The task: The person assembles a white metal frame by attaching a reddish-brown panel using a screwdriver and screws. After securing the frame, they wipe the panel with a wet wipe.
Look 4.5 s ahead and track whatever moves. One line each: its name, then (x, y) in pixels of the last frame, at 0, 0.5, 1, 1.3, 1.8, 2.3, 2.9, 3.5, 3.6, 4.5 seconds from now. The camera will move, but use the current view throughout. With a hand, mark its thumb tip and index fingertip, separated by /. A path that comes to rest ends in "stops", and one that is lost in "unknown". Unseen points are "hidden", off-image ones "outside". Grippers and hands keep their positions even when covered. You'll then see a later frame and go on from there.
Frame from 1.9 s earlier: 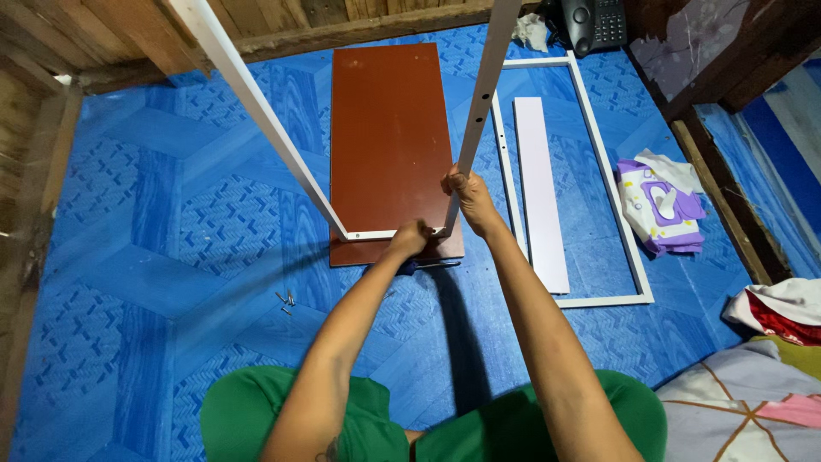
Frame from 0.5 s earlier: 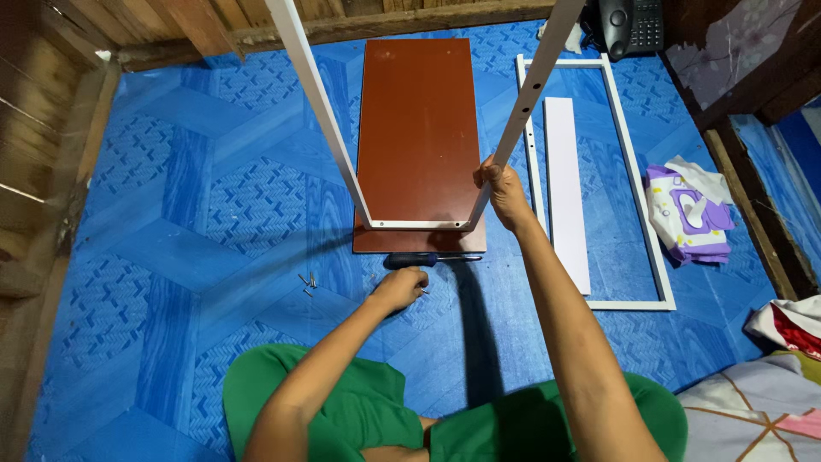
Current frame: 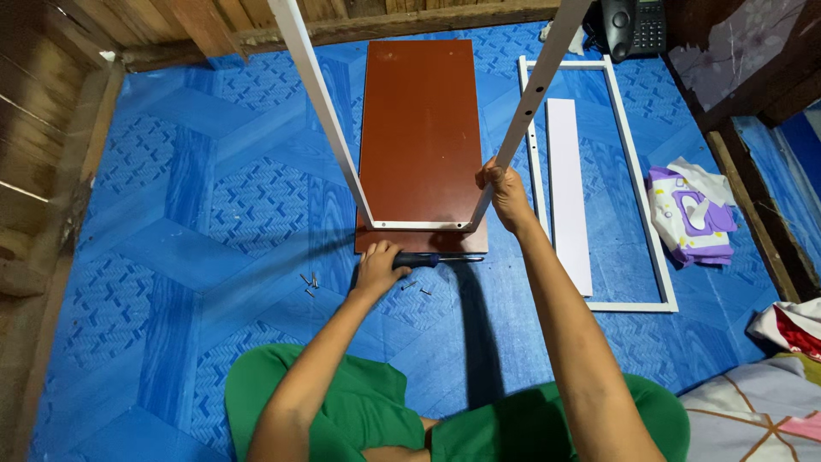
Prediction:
blue-handled screwdriver: (428, 259) (428, 260) (427, 254) (407, 224) (378, 199) (378, 200) (377, 202) (379, 202) (378, 202) hidden
left hand: (409, 272)/(401, 248) (404, 275)/(400, 253) (413, 258)/(403, 244) (404, 220)/(390, 201) (389, 198)/(385, 168) (390, 203)/(388, 173) (389, 203)/(387, 174) (387, 203)/(386, 175) (388, 203)/(386, 175) (396, 191)/(369, 191)

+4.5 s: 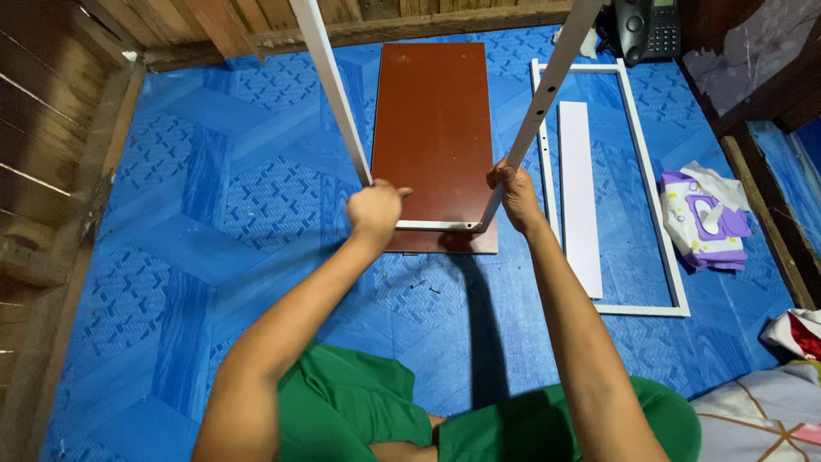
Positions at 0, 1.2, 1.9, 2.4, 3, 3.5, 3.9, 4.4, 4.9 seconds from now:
left hand: (407, 190)/(380, 189) (402, 186)/(407, 178) (401, 188)/(405, 176) (416, 186)/(400, 181) (401, 207)/(401, 180) (402, 213)/(395, 202) (399, 207)/(389, 193) (401, 204)/(403, 190) (408, 207)/(423, 189)
right hand: (508, 171)/(498, 179) (510, 169)/(497, 177) (512, 169)/(499, 177) (509, 170)/(497, 175) (510, 171)/(498, 176) (509, 170)/(499, 177) (492, 166)/(499, 181) stops

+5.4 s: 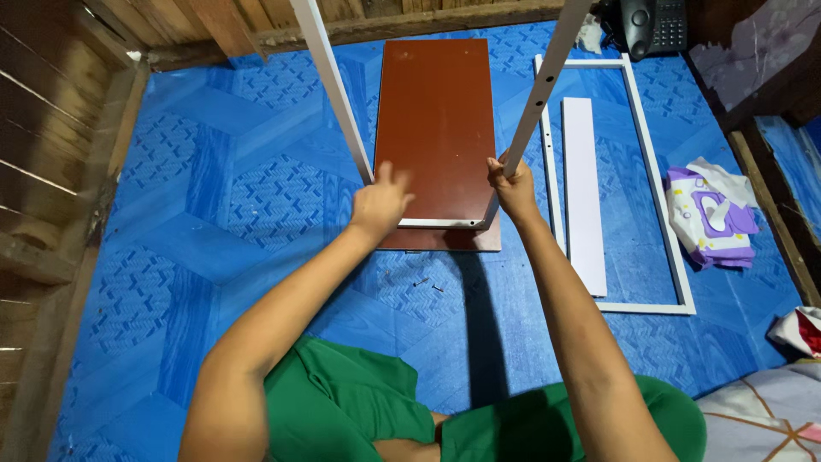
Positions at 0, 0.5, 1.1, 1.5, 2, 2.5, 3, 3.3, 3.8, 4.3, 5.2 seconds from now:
blue-handled screwdriver: hidden hidden (387, 222) (387, 224) (386, 241) (423, 268) stops
small metal screw: (396, 222) (396, 222) (396, 222) (396, 222) (396, 222) (396, 222) (396, 217) (397, 218) (396, 217) (396, 218) (391, 252)
left hand: (410, 199)/(401, 189) (403, 204)/(395, 182) (396, 213)/(388, 202) (386, 217)/(379, 194) (369, 233)/(363, 230) (402, 272)/(401, 260) (392, 222)/(394, 220) (393, 225)/(393, 221) (393, 220)/(391, 218) (387, 227)/(393, 222) (394, 253)/(392, 248)

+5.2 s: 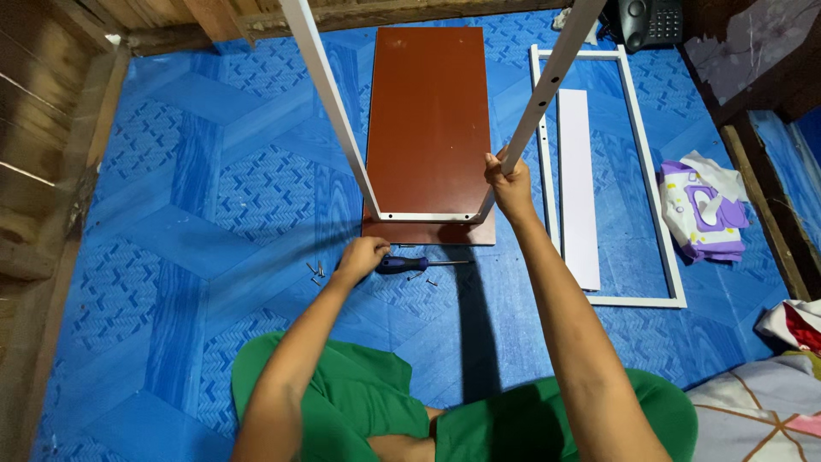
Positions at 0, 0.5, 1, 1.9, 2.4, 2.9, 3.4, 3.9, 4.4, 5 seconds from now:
white metal frame: (427, 217) (426, 217) (430, 211) (548, 267) (576, 292) (576, 300) (610, 294) stops
purple wet wipes pack: (703, 210) (703, 210) (703, 210) (703, 210) (703, 210) (703, 210) (703, 210) (703, 210) (702, 200) (680, 209)
left hand: (389, 248)/(387, 243) (384, 212)/(364, 198) (385, 206)/(376, 199) (500, 208)/(490, 205) (523, 241)/(514, 241) (526, 249)/(514, 250) (567, 249)/(556, 219) (645, 249)/(652, 218) (663, 260)/(678, 232) (634, 209)/(644, 212)
right hand: (487, 157)/(497, 170) (488, 164)/(498, 169) (482, 204)/(486, 196) (616, 210)/(623, 218) (629, 235)/(640, 245) (643, 243)/(659, 248) (671, 250)/(701, 235) (657, 254)/(684, 237) (654, 262)/(687, 250) (702, 235)/(690, 234)

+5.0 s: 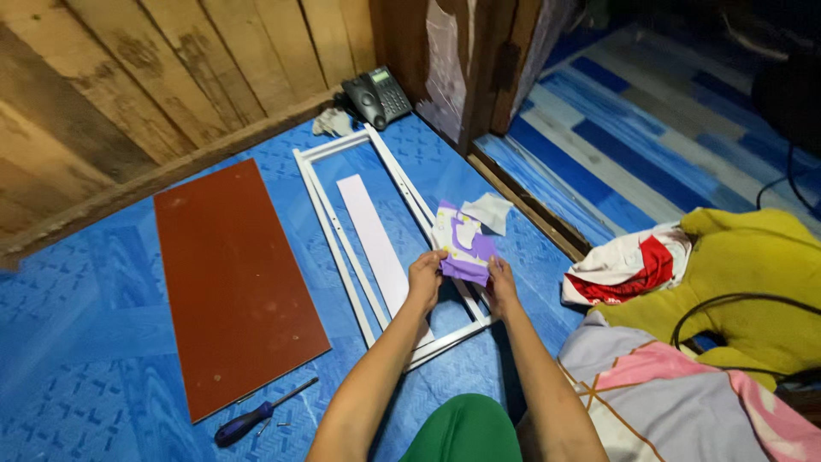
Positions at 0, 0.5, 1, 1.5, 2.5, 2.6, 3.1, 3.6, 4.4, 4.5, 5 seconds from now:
purple wet wipes pack: (464, 243) (391, 265) (265, 361) (244, 374) (245, 383) (249, 381) (255, 369) (259, 367) (263, 370) (265, 371) (272, 369)
white wet wipe: hidden hidden hidden hidden hidden hidden (243, 369) (238, 379) (234, 387) (236, 384) (239, 378)
left hand: (437, 254)/(445, 254) (340, 286)/(353, 289) (225, 344)/(241, 332) (241, 377)/(246, 373) (249, 376)/(249, 373) (251, 375)/(248, 373) (243, 361)/(248, 364) (249, 366)/(239, 370) (241, 365)/(230, 371) (234, 360)/(232, 366) (201, 346)/(223, 344)
right hand: (493, 253)/(491, 253) (433, 253)/(420, 249) (311, 326)/(304, 313) (286, 349)/(281, 326) (280, 364)/(274, 335) (285, 361)/(279, 334) (298, 348)/(296, 325) (297, 348)/(294, 328) (305, 346)/(298, 336) (305, 347)/(297, 335) (312, 346)/(304, 334)

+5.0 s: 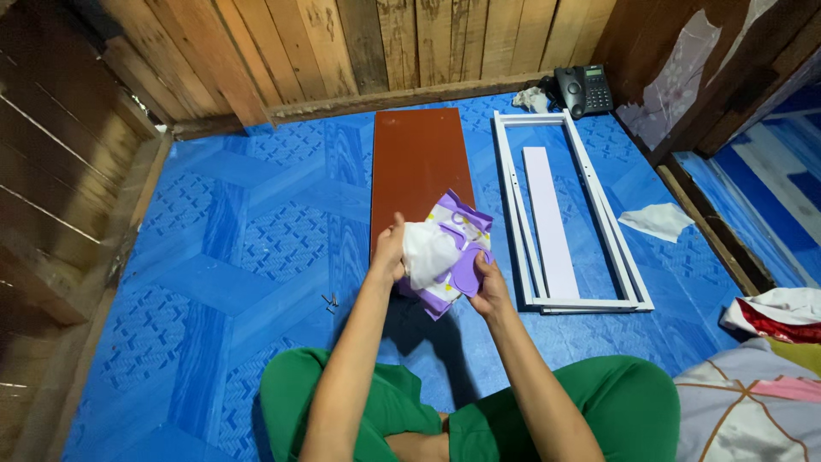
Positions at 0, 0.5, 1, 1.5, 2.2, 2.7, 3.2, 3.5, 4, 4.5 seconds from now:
purple wet wipes pack: (450, 254) (453, 252) (449, 262) (442, 267) (470, 269) (446, 270) (465, 269) (460, 262) (478, 239) (474, 242)
white wet wipe: (425, 252) (385, 237) (427, 237) (456, 244) (411, 233) (425, 237) (420, 241) (413, 239) stops
left hand: (402, 220)/(413, 227) (380, 219)/(384, 215) (417, 224)/(422, 221) (455, 237)/(453, 238) (398, 223)/(401, 216) (418, 215)/(425, 213) (422, 228)/(423, 211) (475, 268)/(479, 243) (446, 235)/(444, 226) (451, 232)/(447, 222)
right hand: (480, 252)/(473, 243) (485, 253)/(479, 244) (469, 261)/(468, 245) (466, 253)/(458, 253) (505, 252)/(495, 252) (469, 254)/(467, 249) (500, 248)/(487, 251) (522, 243)/(484, 234) (512, 235)/(498, 230) (495, 241)/(495, 227)

